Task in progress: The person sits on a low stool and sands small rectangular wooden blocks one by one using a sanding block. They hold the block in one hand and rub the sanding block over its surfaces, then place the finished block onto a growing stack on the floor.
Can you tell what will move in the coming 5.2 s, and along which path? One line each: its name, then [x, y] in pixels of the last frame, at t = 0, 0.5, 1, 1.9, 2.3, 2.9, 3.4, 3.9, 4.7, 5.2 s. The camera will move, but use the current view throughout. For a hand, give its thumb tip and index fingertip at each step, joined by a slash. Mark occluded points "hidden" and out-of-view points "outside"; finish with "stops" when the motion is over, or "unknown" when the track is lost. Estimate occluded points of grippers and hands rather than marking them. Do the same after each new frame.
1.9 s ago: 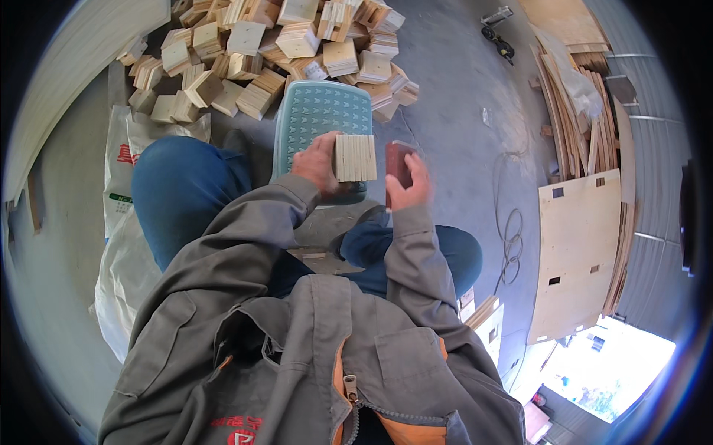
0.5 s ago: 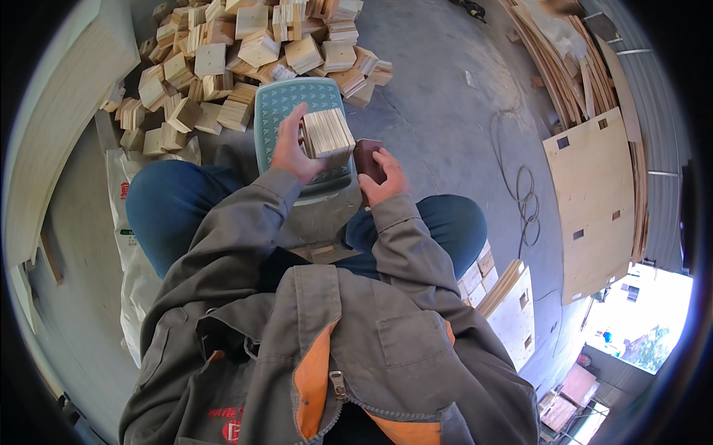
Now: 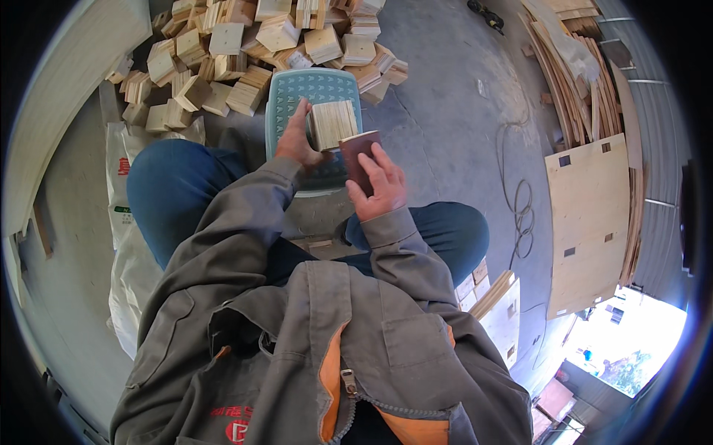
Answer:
reddish-brown sanding block: [361, 160] [338, 121] [345, 152] [341, 136] [344, 143] [356, 147] [348, 100] [361, 154] [364, 107] [373, 143]
left hand: [332, 151]/[304, 99] [335, 149]/[315, 105] [340, 144]/[321, 106] [340, 147]/[316, 106] [338, 150]/[320, 109] stops
right hand: [352, 185]/[362, 156] [330, 144]/[330, 118] [337, 176]/[340, 147] [333, 159]/[333, 131] [339, 166]/[338, 139] [343, 170]/[348, 141] [339, 120]/[343, 94] [351, 176]/[356, 147] [355, 126]/[360, 100] [363, 161]/[370, 134]

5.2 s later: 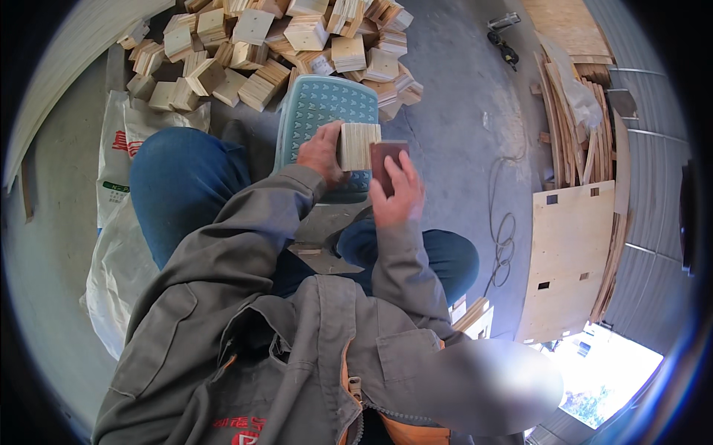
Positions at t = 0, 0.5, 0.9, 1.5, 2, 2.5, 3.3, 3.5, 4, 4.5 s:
reddish-brown sanding block: [388, 167] [388, 140] [390, 188] [392, 150] [389, 173] [392, 117] [383, 111] [385, 111] [370, 177] [372, 117]
right hand: [374, 182]/[387, 157] [386, 138]/[391, 122] [393, 185]/[394, 168] [392, 146]/[396, 132] [374, 190]/[388, 165] [377, 135]/[386, 111] [370, 128]/[378, 105] [369, 128]/[379, 105] [357, 196]/[363, 170] [357, 135]/[366, 112]

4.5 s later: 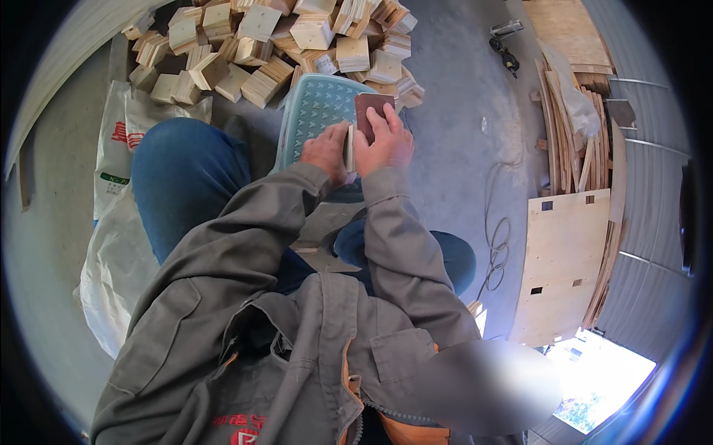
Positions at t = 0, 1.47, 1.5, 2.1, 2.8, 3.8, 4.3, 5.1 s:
layered plywood block: [351, 148] [367, 144] [367, 144] [359, 149] [356, 145] [367, 145] stops
reddish-brown sanding block: [374, 117] [378, 182] [377, 181] [389, 117] [379, 158] [389, 176] [396, 132] [389, 201]
right hand: [359, 135]/[369, 112] [364, 203]/[372, 178] [364, 201]/[372, 176] [375, 135]/[384, 111] [367, 177]/[376, 152] [375, 194]/[385, 170] [392, 135]/[405, 118] [389, 201]/[399, 184]

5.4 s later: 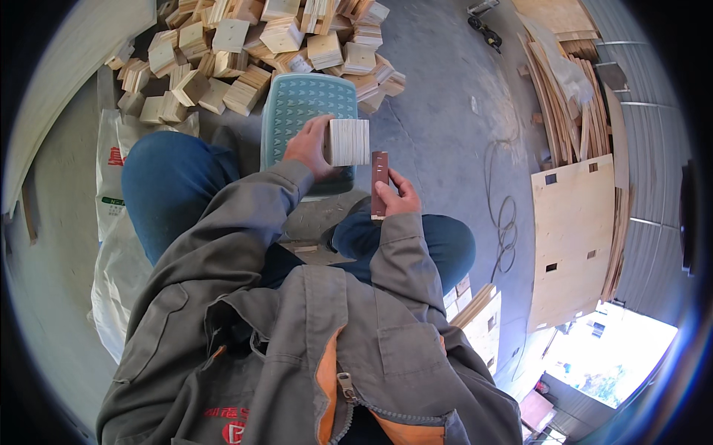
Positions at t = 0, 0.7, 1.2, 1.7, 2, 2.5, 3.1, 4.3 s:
reddish-brown sanding block: [380, 184] [370, 190] [374, 184] [371, 162] [368, 116] [366, 154] [356, 98] [355, 105]
right hand: [378, 184]/[388, 169] [365, 192]/[376, 174] [367, 188]/[382, 169] [357, 181]/[367, 155] [357, 134]/[364, 110] [351, 174]/[362, 145] [344, 119]/[353, 95] [341, 124]/[350, 99]

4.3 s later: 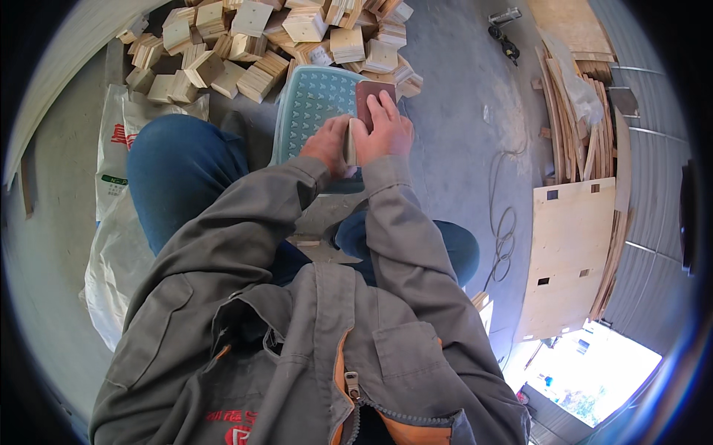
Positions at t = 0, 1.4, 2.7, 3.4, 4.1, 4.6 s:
layered plywood block: [351, 141] [367, 138] [346, 139] [368, 139] [356, 141] [364, 140]
reddish-brown sanding block: [375, 105] [373, 181] [366, 140] [371, 186] [385, 120] [388, 168]
right hand: [359, 123]/[370, 98] [356, 201]/[367, 173] [351, 163]/[357, 134] [356, 207]/[365, 179] [370, 141]/[382, 114] [372, 186]/[384, 158]

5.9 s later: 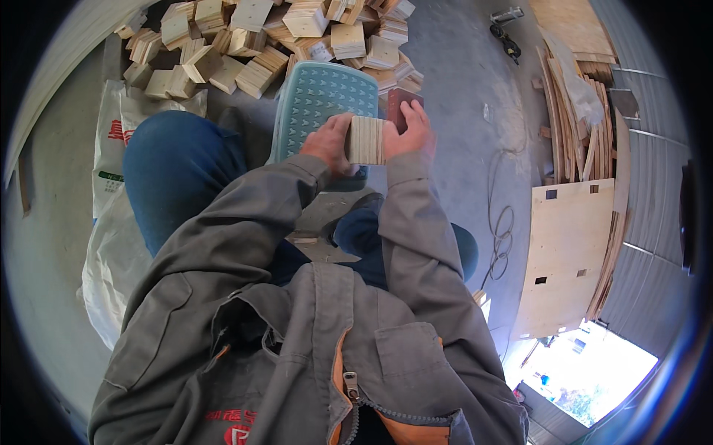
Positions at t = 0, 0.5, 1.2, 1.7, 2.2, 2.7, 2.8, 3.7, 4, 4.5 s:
reddish-brown sanding block: [403, 112] [391, 166] [390, 102] [370, 178] [386, 106] [408, 177] [406, 178] [396, 128] [399, 122] [400, 197]
left hand: [354, 165]/[353, 118] [353, 162]/[351, 117] [357, 166]/[353, 116] [360, 159]/[352, 116] [356, 166]/[353, 117] [359, 164]/[355, 117] [362, 162]/[357, 112] [363, 151]/[366, 111] [366, 153]/[372, 115] [361, 161]/[368, 113]
right hand: [390, 126]/[402, 105] [374, 184]/[388, 158] [376, 119]/[386, 96] [355, 201]/[363, 173] [374, 124]/[384, 100] [398, 182]/[416, 164] [394, 188]/[414, 168] [379, 149]/[386, 125] [381, 142]/[391, 118] [382, 213]/[398, 191]

